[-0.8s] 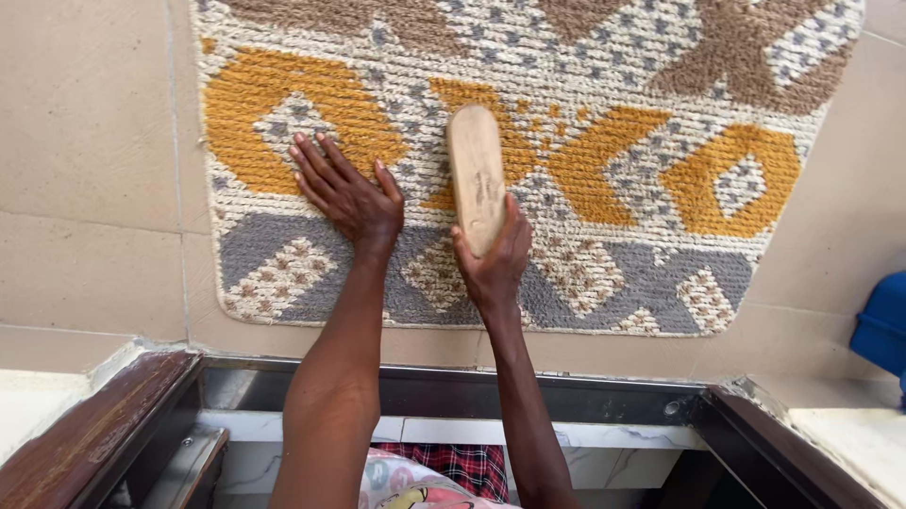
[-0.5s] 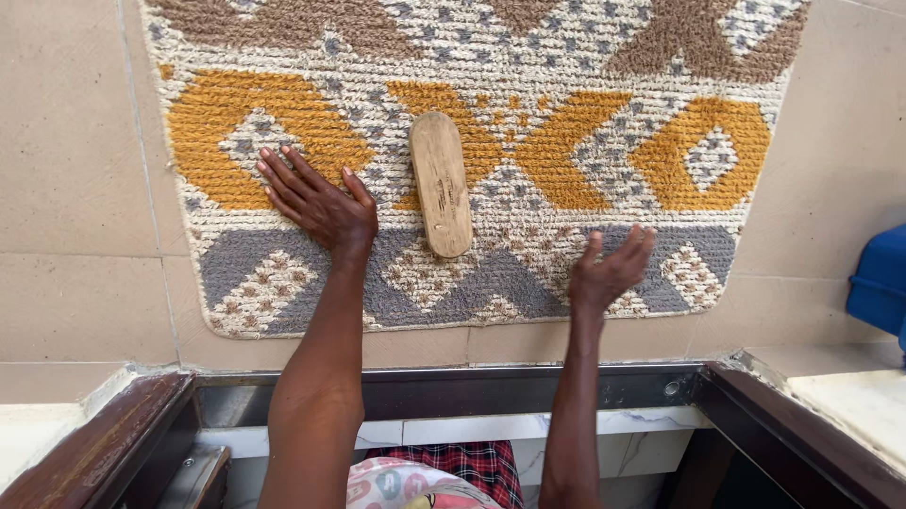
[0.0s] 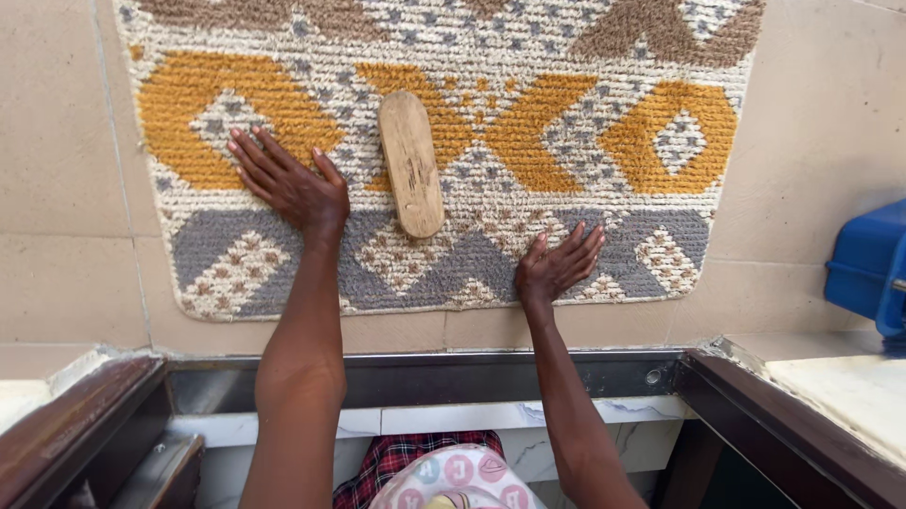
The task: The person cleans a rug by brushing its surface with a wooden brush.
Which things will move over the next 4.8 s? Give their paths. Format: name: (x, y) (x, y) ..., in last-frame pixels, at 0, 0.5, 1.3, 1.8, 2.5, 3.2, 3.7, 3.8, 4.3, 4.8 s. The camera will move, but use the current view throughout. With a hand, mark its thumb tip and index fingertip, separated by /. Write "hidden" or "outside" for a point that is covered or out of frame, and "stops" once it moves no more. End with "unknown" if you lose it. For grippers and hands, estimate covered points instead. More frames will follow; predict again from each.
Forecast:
wooden scrub brush: (411, 164) (411, 164) (411, 164) (469, 107) (215, 146) (298, 79) (224, 126) (210, 135) (150, 140) (383, 178)
left hand: (315, 150)/(250, 128) (303, 138)/(247, 118) (332, 130)/(285, 120) (462, 149)/(424, 96) (258, 179)/(177, 162) (351, 93)/(272, 68) (136, 100)/(57, 119) (263, 126)/(174, 125) (185, 127)/(100, 137) (424, 200)/(361, 168)
right hand: (545, 233)/(587, 221) (547, 223)/(590, 211) (553, 219)/(598, 209) (549, 222)/(594, 211) (551, 218)/(593, 207) (461, 165)/(511, 148) (462, 159)/(510, 143) (460, 158)/(509, 142) (462, 154)/(509, 137) (467, 154)/(506, 136)

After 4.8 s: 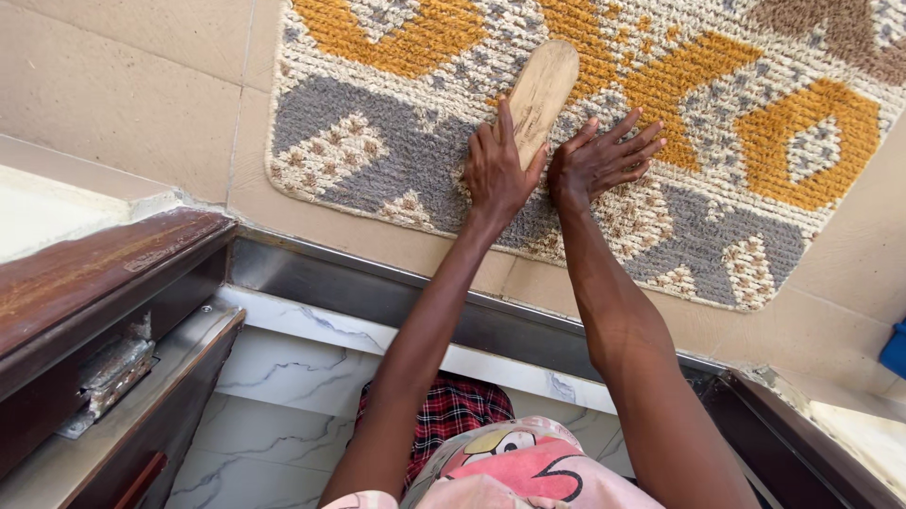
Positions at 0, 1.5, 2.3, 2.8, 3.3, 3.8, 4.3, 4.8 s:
wooden scrub brush: (535, 106) (383, 175) (202, 142) stops
patterned woven rug: (609, 49) (609, 49) (609, 49) (543, 149) (553, 181) (590, 160) (599, 126) (617, 82)
left hand: (544, 151)/(497, 98) (396, 197)/(355, 167) (330, 159)/(320, 136) (509, 203)/(512, 183) (515, 264)/(513, 240) (512, 300)/(515, 259) (479, 249)/(503, 238) (469, 261)/(492, 226)

